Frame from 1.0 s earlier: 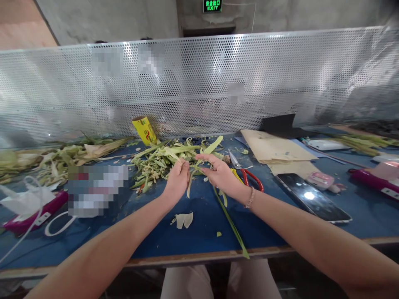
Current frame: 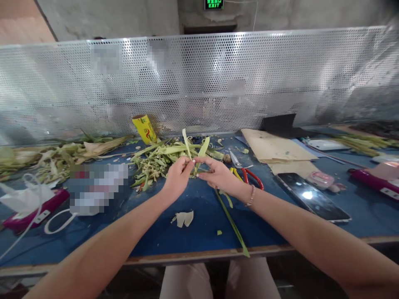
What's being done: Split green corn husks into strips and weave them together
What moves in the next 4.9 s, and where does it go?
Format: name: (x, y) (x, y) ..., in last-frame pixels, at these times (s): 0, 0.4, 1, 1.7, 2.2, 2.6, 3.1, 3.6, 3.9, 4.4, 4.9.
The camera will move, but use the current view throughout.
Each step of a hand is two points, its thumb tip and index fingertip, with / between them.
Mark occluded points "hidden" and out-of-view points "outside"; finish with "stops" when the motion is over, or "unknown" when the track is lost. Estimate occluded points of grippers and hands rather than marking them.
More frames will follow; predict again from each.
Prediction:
left hand: (194, 162)/(192, 168) (188, 158)/(185, 166) (192, 160)/(190, 167) (200, 171)/(199, 168) (201, 172)/(198, 171) (202, 172)/(198, 172) (202, 173)/(198, 172) (194, 163)/(192, 171) (196, 162)/(194, 170) (194, 160)/(188, 168) (194, 158)/(188, 166)
right hand: (197, 175)/(192, 160) (201, 169)/(196, 153) (198, 178)/(194, 166) (202, 167)/(199, 164) (201, 170)/(198, 166) (201, 169)/(201, 168) (202, 165)/(202, 169) (201, 174)/(195, 170) (201, 173)/(200, 170) (199, 174)/(199, 170) (200, 174)/(201, 167)

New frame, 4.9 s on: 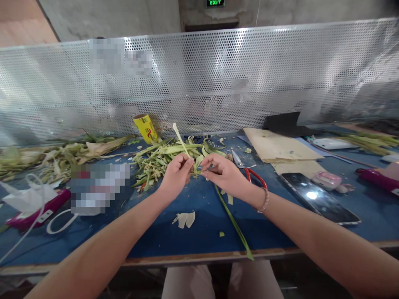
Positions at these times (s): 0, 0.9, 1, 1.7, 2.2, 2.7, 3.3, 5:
woven green corn husk strips: (196, 168) (198, 167) (199, 168) (206, 166) (206, 165) (208, 165) (204, 170) (202, 167)
left hand: (195, 158)/(189, 166) (197, 161)/(193, 167) (197, 161)/(193, 168) (201, 170)/(197, 176) (202, 170)/(196, 175) (200, 168)/(201, 170) (196, 170)/(198, 175) unknown
right hand: (202, 174)/(202, 167) (201, 173)/(199, 163) (202, 173)/(198, 162) (210, 165)/(204, 152) (215, 160)/(209, 147) (214, 160)/(208, 148) (208, 175)/(199, 158) (210, 169)/(201, 154)

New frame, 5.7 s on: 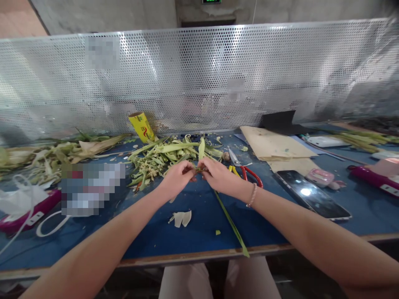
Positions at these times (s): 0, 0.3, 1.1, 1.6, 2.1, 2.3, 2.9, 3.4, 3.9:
left hand: (195, 171)/(195, 174) (194, 166)/(194, 172) (195, 168)/(195, 172) (191, 167)/(193, 172) (199, 170)/(192, 169) (201, 170)/(197, 170) (200, 168)/(196, 175) (197, 166)/(193, 174) (203, 174)/(194, 172)

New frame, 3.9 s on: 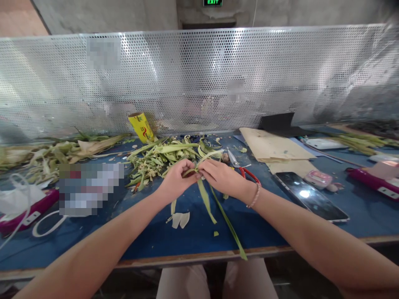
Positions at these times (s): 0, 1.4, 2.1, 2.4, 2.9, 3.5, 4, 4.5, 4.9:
woven green corn husk strips: (197, 169) (196, 170) (195, 169) (194, 170) (192, 174) (193, 167) (189, 160) (193, 159) (188, 159)
left hand: (202, 175)/(193, 173) (197, 169)/(191, 175) (197, 171)/(191, 177) (194, 174)/(191, 179) (189, 179)/(182, 183) (196, 169)/(195, 174) (177, 154)/(169, 152) (195, 171)/(191, 160) (183, 160)/(187, 160)
right hand: (202, 171)/(201, 176) (200, 172)/(203, 178) (200, 171)/(203, 177) (201, 171)/(202, 177) (199, 176)/(203, 183) (198, 171)/(199, 171) (204, 163)/(203, 171) (201, 165)/(198, 172) (193, 171)/(195, 180)

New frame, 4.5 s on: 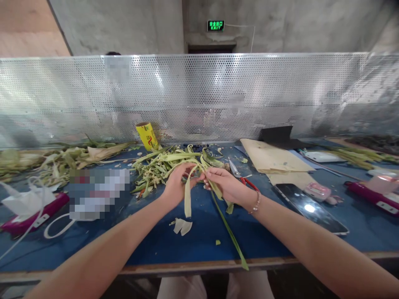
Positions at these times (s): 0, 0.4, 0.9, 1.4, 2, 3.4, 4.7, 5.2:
woven green corn husk strips: (198, 167) (194, 167) (195, 171) (190, 176) (194, 170) (196, 178) (195, 183) (197, 183)
left hand: (199, 178)/(195, 169) (189, 168)/(192, 168) (194, 166)/(192, 171) (196, 169)/(198, 167) (193, 167)/(192, 168) (199, 174)/(191, 172) (201, 190)/(203, 181) (198, 185)/(201, 184)
right hand: (206, 173)/(203, 179) (198, 178)/(200, 187) (205, 177)/(201, 173) (207, 178)/(199, 170) (216, 171)/(200, 166) (201, 180)/(199, 175) (208, 187)/(198, 191) (201, 189)/(192, 175)

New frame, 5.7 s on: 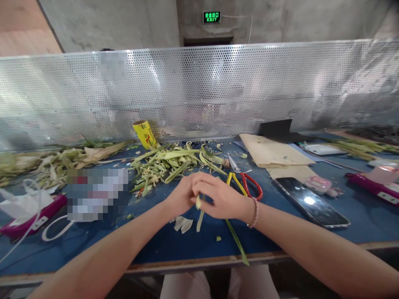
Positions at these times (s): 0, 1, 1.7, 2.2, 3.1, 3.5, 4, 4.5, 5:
woven green corn husk strips: (198, 198) (196, 174) (200, 174) (195, 174) (196, 174) (197, 175) (194, 176) stops
left hand: (206, 189)/(206, 187) (196, 169)/(193, 178) (201, 178)/(193, 188) (194, 172)/(186, 181) (198, 178)/(186, 182) (197, 183)/(191, 185) (195, 171)/(190, 184) (196, 170)/(189, 182) (187, 167)/(188, 180)
right hand: (196, 197)/(197, 200) (199, 184)/(200, 178) (201, 173)/(214, 182) (205, 170)/(209, 184) (203, 186)/(205, 186) (208, 175)/(201, 172) (204, 176)/(201, 168) (205, 171)/(206, 179) (200, 171)/(195, 170)

